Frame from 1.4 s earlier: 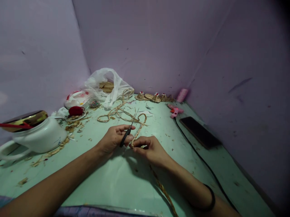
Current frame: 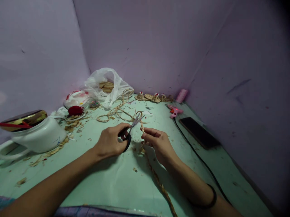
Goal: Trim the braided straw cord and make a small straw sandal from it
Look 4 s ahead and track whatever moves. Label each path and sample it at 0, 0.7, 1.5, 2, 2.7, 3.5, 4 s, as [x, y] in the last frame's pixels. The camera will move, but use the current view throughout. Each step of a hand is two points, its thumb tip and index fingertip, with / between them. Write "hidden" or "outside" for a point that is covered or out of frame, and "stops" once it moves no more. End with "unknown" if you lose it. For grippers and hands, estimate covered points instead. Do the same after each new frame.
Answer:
black-handled scissors: [130, 128] [130, 133] [129, 130] [124, 125] [120, 123] [121, 122] [124, 124]
braided straw cord: [144, 133] [143, 133] [146, 131] [134, 142] [130, 145] [130, 143] [133, 143]
left hand: [128, 140]/[133, 129] [119, 139]/[131, 127] [120, 138]/[132, 126] [130, 127]/[128, 124] [128, 130]/[125, 122] [130, 130]/[125, 122] [133, 132]/[128, 125]
right hand: [142, 135]/[140, 130] [144, 134]/[141, 132] [144, 133]/[143, 130] [133, 146]/[133, 142] [126, 153]/[128, 150] [129, 148]/[131, 149] [135, 147]/[135, 149]

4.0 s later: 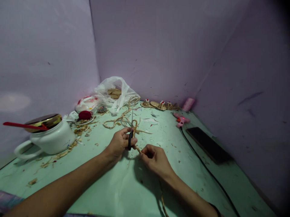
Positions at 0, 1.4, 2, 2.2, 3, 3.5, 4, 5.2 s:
black-handled scissors: [131, 131] [131, 132] [127, 129] [123, 121] [136, 139] [136, 138] [135, 140] hidden
braided straw cord: [140, 151] [138, 151] [139, 148] [141, 147] [150, 139] [150, 139] [150, 141] [146, 140]
left hand: [141, 140]/[135, 133] [140, 139]/[134, 130] [135, 133]/[130, 127] [131, 129]/[127, 121] [128, 148]/[136, 136] [127, 146]/[137, 134] [126, 146]/[140, 138] [136, 103]/[140, 99]
right hand: [141, 156]/[141, 157] [138, 156]/[137, 154] [138, 154]/[138, 155] [139, 153]/[136, 147] [151, 143]/[146, 137] [151, 143]/[145, 138] [151, 144]/[143, 139] [149, 146]/[145, 142]

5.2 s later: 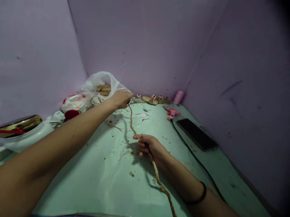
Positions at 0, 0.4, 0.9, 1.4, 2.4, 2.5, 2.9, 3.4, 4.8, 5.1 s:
black-handled scissors: hidden [112, 101] [104, 113] [106, 112] [134, 97] [124, 87] [138, 143] [122, 127] [87, 135] [87, 135]
braided straw cord: [136, 135] [137, 135] [131, 138] [124, 145] [138, 134] [137, 132] [146, 150] [146, 133] [146, 126] [142, 129]
left hand: [125, 98]/[129, 93] [116, 108]/[114, 100] [116, 118]/[107, 112] [116, 116]/[108, 109] [135, 95]/[135, 91] [129, 95]/[128, 90] [127, 149]/[138, 137] [119, 131]/[119, 121] [119, 36]/[120, 50] [136, 87]/[134, 84]
right hand: [139, 140]/[134, 137] [139, 140]/[134, 137] [135, 146]/[130, 143] [130, 161]/[124, 153] [134, 135]/[136, 136] [136, 134]/[137, 135] [137, 134]/[137, 135] [143, 130]/[141, 128] [144, 129]/[140, 127] [142, 132]/[139, 131]

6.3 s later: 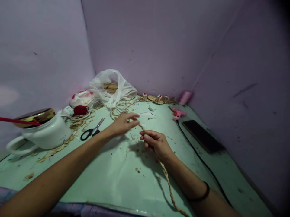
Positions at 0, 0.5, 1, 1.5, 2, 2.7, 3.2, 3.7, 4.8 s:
black-handled scissors: [94, 130] [100, 123] [97, 127] [110, 131] [134, 133] [134, 134] [134, 131] [132, 129] [131, 133]
braided straw cord: [143, 130] [149, 126] [148, 127] [148, 125] [147, 130] [146, 128] [145, 127] [148, 126] [150, 128]
left hand: [138, 121]/[138, 121] [99, 133]/[101, 129] [92, 133]/[95, 129] [117, 132]/[119, 122] [128, 140]/[135, 129] [126, 139]/[136, 134] [126, 138]/[134, 130] [126, 138]/[132, 126] [124, 140]/[131, 129]
right hand: [143, 136]/[140, 134] [147, 131]/[145, 129] [147, 131]/[145, 129] [148, 131]/[147, 127] [146, 133]/[146, 133] [146, 132]/[145, 130] [146, 133]/[144, 129] [148, 132]/[145, 126] [152, 131]/[147, 126]

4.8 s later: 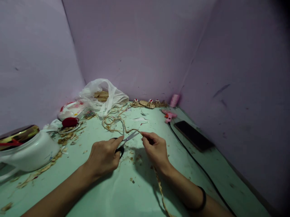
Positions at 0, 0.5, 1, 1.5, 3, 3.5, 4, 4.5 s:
black-handled scissors: [124, 142] [113, 133] [111, 118] [120, 118] [117, 118] [122, 120] [129, 136] [129, 138]
braided straw cord: [142, 134] [140, 134] [129, 148] [131, 145] [129, 146] [137, 136] [142, 136] [143, 137]
left hand: [117, 150]/[123, 137] [119, 139]/[116, 132] [118, 121]/[114, 116] [128, 122]/[121, 116] [126, 124]/[120, 117] [127, 128]/[125, 124] [122, 145]/[130, 132] [121, 145]/[130, 132]
right hand: [144, 138]/[139, 133] [141, 139]/[139, 135] [129, 154]/[127, 151] [130, 150]/[131, 143] [130, 151]/[129, 148] [135, 139]/[135, 137] [140, 137]/[141, 137] [141, 138]/[141, 135]

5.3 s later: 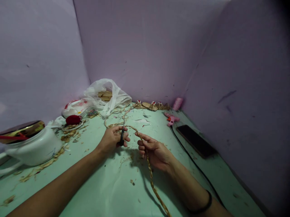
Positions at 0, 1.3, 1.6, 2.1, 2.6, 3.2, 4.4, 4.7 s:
black-handled scissors: [123, 130] [121, 123] [120, 123] [122, 126] [122, 125] [123, 124] [123, 122] [127, 127]
braided straw cord: [140, 137] [133, 145] [135, 144] [135, 144] [135, 144] [134, 144] [135, 143] [135, 147]
left hand: [130, 132]/[128, 130] [128, 129]/[123, 121] [130, 128]/[124, 121] [130, 130]/[125, 124] [131, 130]/[125, 123] [131, 128]/[126, 122] [132, 128]/[125, 120] [135, 133]/[129, 125]
right hand: [142, 142]/[137, 134] [132, 148]/[133, 142] [134, 147]/[133, 141] [135, 146]/[131, 144] [135, 147]/[131, 145] [134, 145]/[132, 145] [135, 145]/[132, 142] [134, 151]/[131, 149]

